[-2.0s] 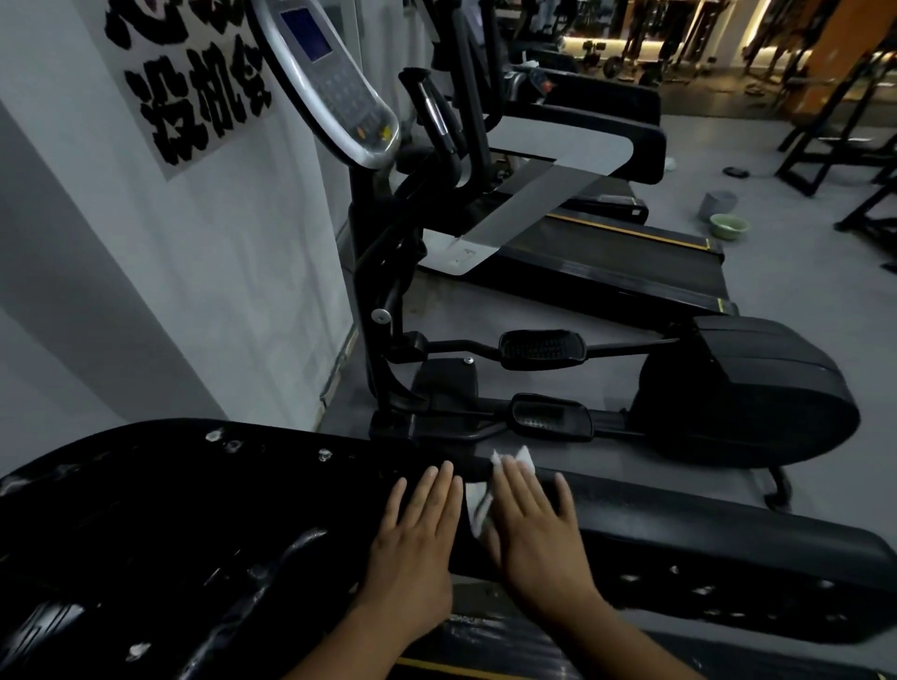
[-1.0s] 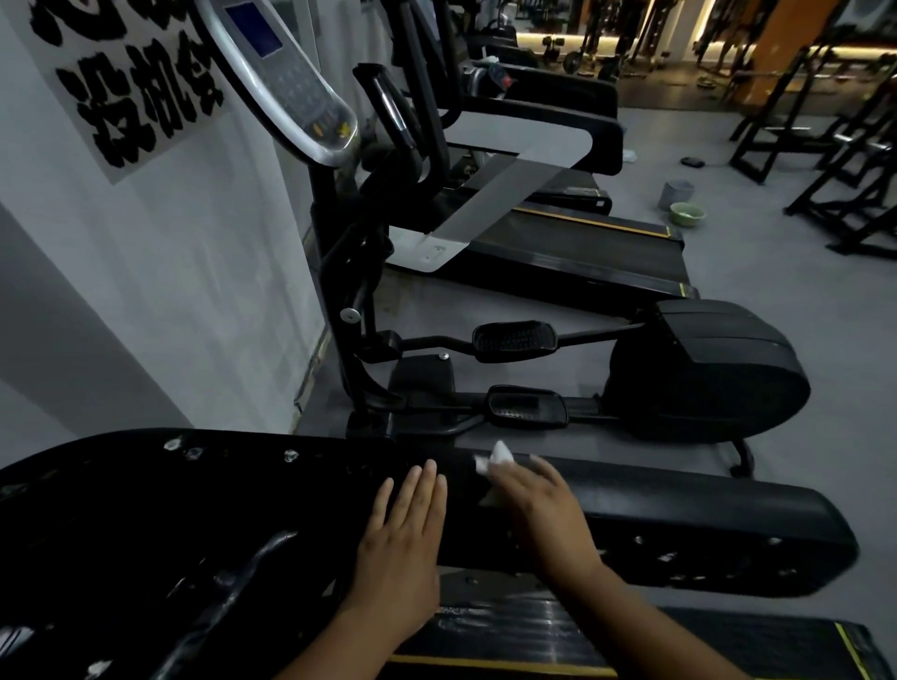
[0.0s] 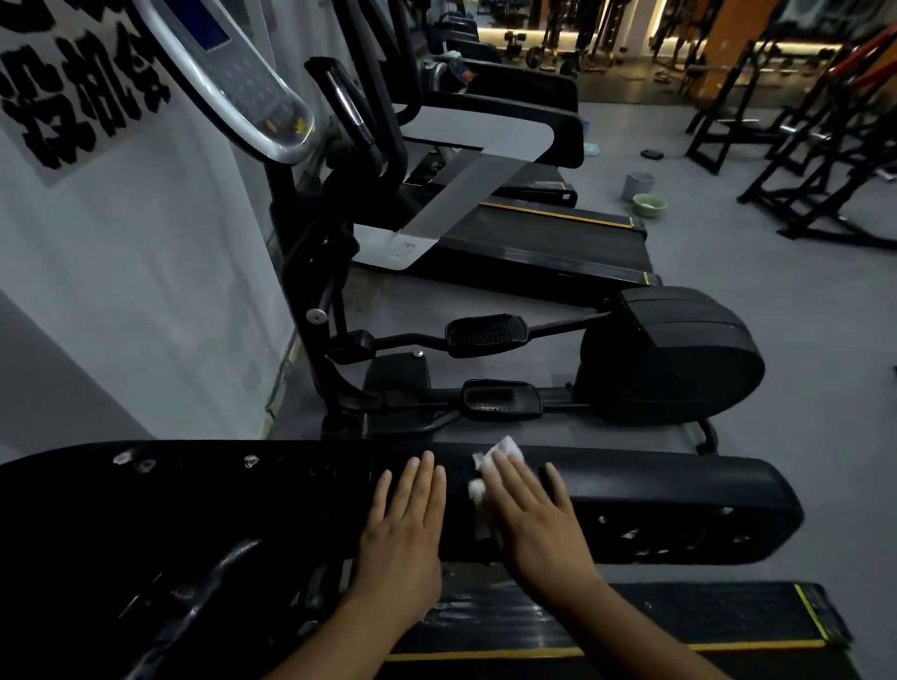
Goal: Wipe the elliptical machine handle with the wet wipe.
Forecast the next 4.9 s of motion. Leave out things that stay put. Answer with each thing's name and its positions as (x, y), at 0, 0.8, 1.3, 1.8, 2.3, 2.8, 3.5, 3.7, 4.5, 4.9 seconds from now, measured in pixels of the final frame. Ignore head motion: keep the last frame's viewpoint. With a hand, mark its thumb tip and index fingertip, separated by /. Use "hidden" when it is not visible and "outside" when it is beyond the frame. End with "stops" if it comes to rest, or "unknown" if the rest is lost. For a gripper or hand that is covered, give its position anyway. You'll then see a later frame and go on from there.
white wet wipe: (493, 467) (559, 464) (712, 525) (748, 561) (736, 524) (727, 538) (716, 546) (735, 531) (724, 552) (751, 547)
left hand: (432, 532)/(422, 455) (526, 536)/(529, 456) (684, 576)/(700, 501) (692, 635)/(719, 545) (686, 570)/(707, 520) (689, 559)/(712, 521) (688, 560)/(716, 527) (688, 565)/(716, 533) (686, 566)/(714, 536) (696, 561)/(716, 537)
right hand: (489, 512)/(487, 464) (561, 525)/(547, 489) (738, 569)/(708, 548) (768, 577)/(767, 558) (743, 539)/(739, 527) (715, 566)/(730, 538) (704, 569)/(730, 540) (714, 557)/(742, 526) (714, 565)/(743, 544) (733, 560)/(768, 538)

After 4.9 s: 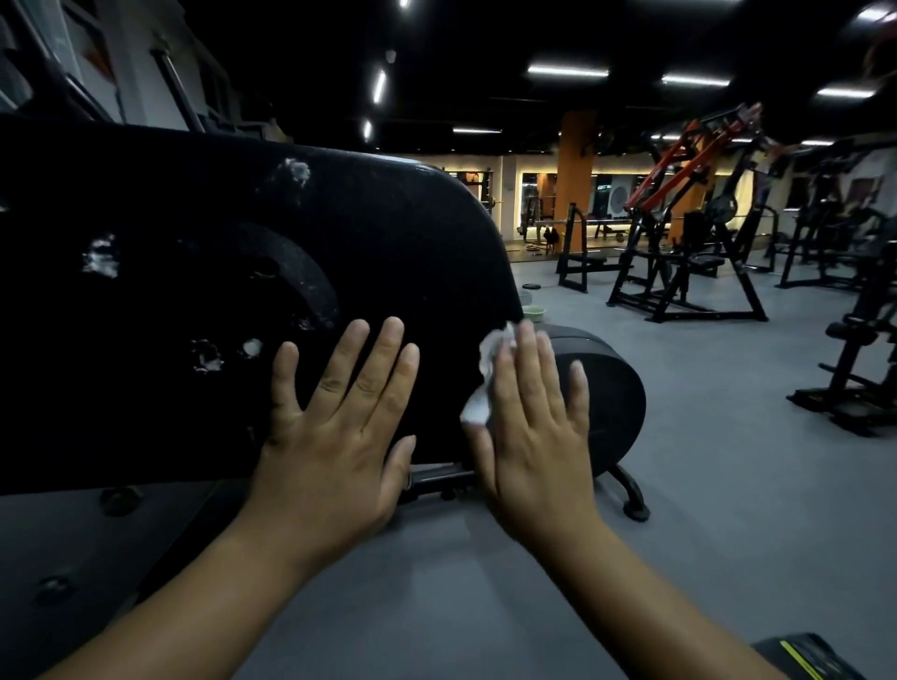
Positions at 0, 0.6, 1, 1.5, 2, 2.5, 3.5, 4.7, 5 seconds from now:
white wet wipe: (491, 367) (451, 332) (438, 308) (361, 185) (373, 181) (366, 196) (381, 260) (289, 428) (246, 399)
left hand: (405, 427)/(399, 337) (362, 432)/(372, 349) (334, 421)/(332, 328) (324, 408)/(282, 285) (304, 394)/(242, 259) (302, 396)/(248, 260) (271, 386)/(216, 271) (227, 415)/(188, 299) (212, 417)/(187, 301)
right hand: (475, 410)/(510, 339) (443, 408)/(439, 341) (416, 403)/(414, 327) (332, 284)/(335, 198) (338, 270)/(317, 188) (357, 287)/(343, 206) (373, 346)/(358, 271) (290, 506)/(256, 442) (253, 481)/(219, 414)

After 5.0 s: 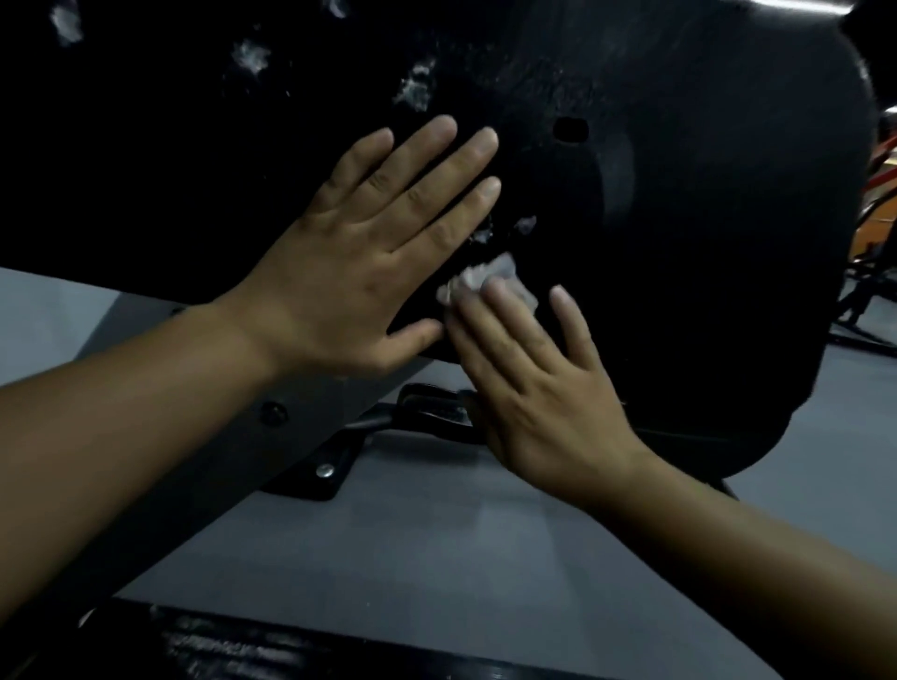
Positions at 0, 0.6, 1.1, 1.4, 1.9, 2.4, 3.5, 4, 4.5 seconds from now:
white wet wipe: (486, 283) (501, 167) (530, 209) (534, 222) (543, 217) (541, 223) (429, 220) (416, 46) (399, 46)
left hand: (452, 293)/(473, 156) (424, 300)/(421, 153) (415, 305)/(401, 150) (409, 302)/(395, 151) (395, 294)/(375, 137) (397, 294)/(380, 140) (381, 289)/(344, 125) (362, 278)/(316, 105) (361, 280)/(317, 104)
right hand: (471, 370)/(460, 292) (479, 294)/(471, 200) (530, 311)/(512, 223) (537, 315)/(523, 228) (583, 269)/(540, 201) (560, 282)/(545, 192) (462, 279)/(426, 184) (425, 133)/(404, 22) (417, 114)/(392, 68)

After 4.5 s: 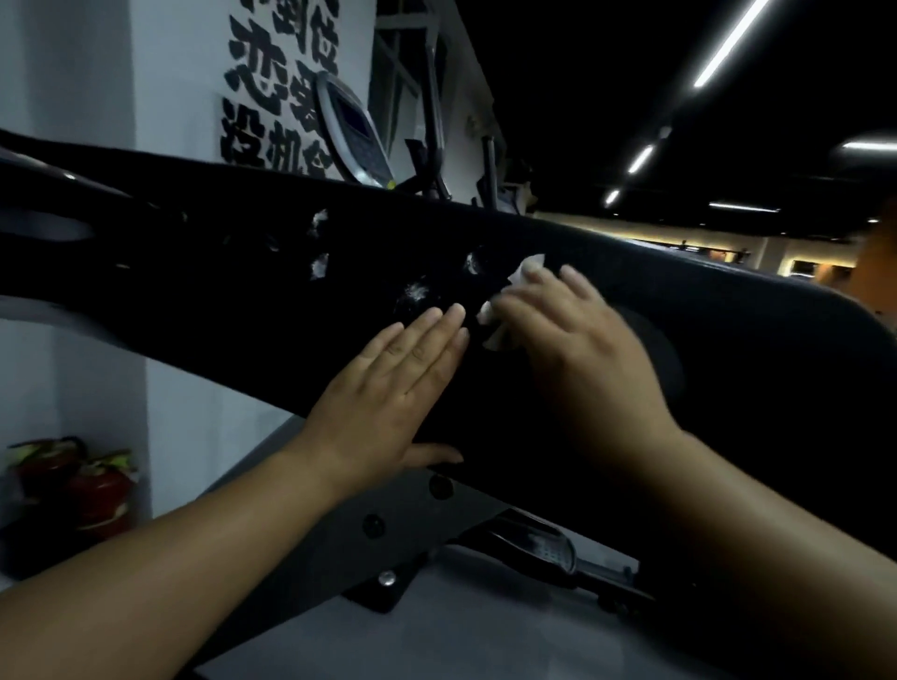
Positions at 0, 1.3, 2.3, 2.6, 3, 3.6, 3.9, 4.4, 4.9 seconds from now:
white wet wipe: (510, 297) (470, 252) (429, 280) (427, 275) (393, 351) (428, 227) (415, 228) (335, 228) (333, 250)
left hand: (464, 438)/(451, 319) (410, 379)/(415, 265) (382, 386)/(382, 272) (367, 394)/(362, 292) (361, 396)/(363, 299) (337, 391)/(344, 298) (314, 382)/(305, 274) (297, 373)/(287, 258) (278, 367)/(272, 256)
right hand: (519, 341)/(504, 304) (442, 315)/(475, 260) (398, 360)/(419, 295) (397, 347)/(421, 284) (380, 425)/(390, 357) (394, 291)/(433, 234) (389, 288)/(424, 232) (317, 308)/(340, 246) (326, 315)/(344, 256)

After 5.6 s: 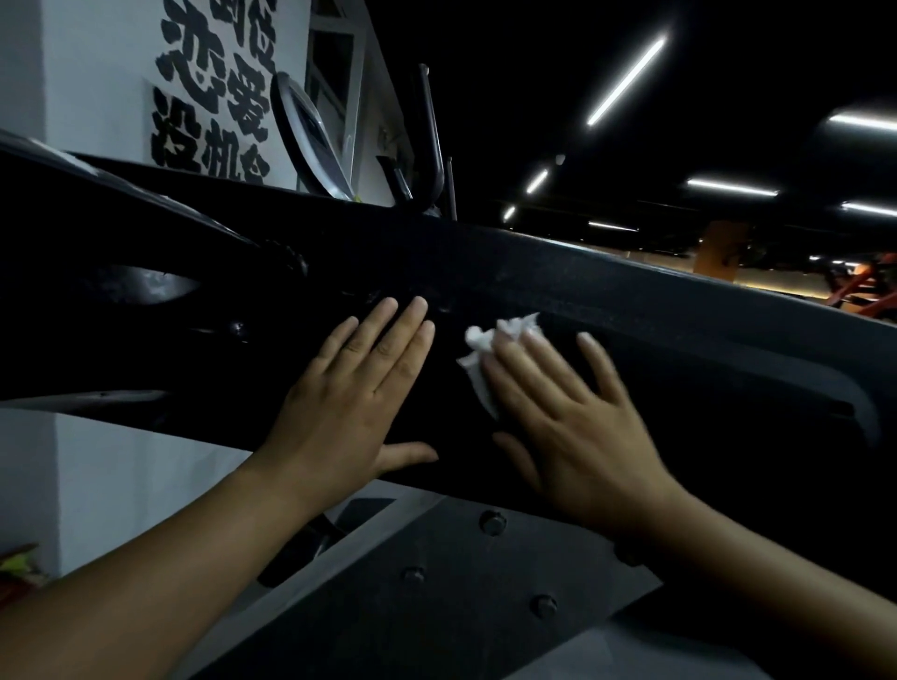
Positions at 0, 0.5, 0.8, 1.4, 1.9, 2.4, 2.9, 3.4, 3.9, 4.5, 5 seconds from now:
white wet wipe: (496, 345) (520, 301) (518, 361) (489, 481) (524, 288) (448, 258) (434, 378) (445, 287) (357, 306) (383, 252) (325, 436)
left hand: (431, 445)/(413, 317) (435, 442)/(412, 320) (418, 451)/(405, 331) (415, 452)/(404, 330) (419, 448)/(404, 328) (408, 451)/(382, 318) (398, 454)/(368, 323) (384, 459)/(352, 339) (344, 438)/(318, 344) (315, 433)/(296, 343) (294, 437)/(288, 344)
right hand: (503, 427)/(499, 351) (506, 378)/(521, 301) (522, 443)/(521, 363) (528, 549)/(494, 480) (511, 364)/(524, 289) (419, 355)/(437, 272) (453, 463)/(437, 383) (431, 375)/(441, 295) (358, 399)/(359, 321) (359, 334)/(380, 256) (354, 513)/(330, 443)

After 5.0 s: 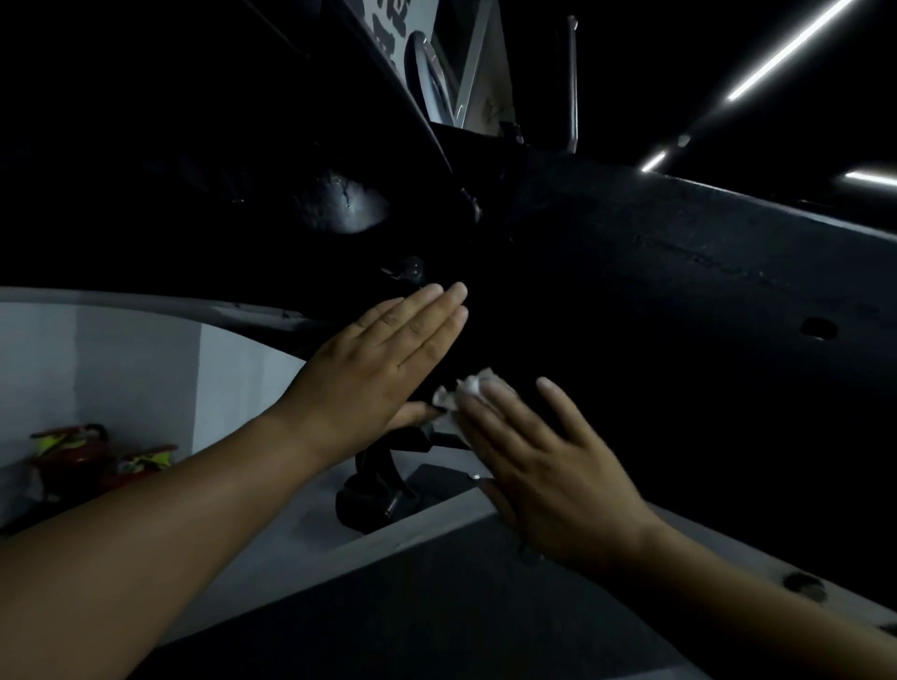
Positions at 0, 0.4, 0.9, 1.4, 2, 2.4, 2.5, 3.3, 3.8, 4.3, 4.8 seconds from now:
white wet wipe: (465, 393) (526, 238) (533, 151) (513, 250) (553, 308) (564, 413) (599, 464) (832, 473) outside outside outside
left hand: (434, 388)/(448, 293) (472, 379)/(460, 277) (461, 379)/(462, 276) (462, 384)/(461, 279) (469, 397)/(475, 282) (524, 427)/(537, 323) (522, 428)/(535, 324) (678, 484)/(706, 388) (808, 528)/(873, 429) (884, 552)/outside outside
right hand: (488, 475)/(470, 400) (516, 331)/(524, 251) (521, 222)/(528, 155) (505, 354)/(507, 276) (540, 411)/(545, 324) (578, 503)/(569, 425) (624, 539)/(606, 465) (814, 550)/(840, 470) (866, 589)/outside outside outside

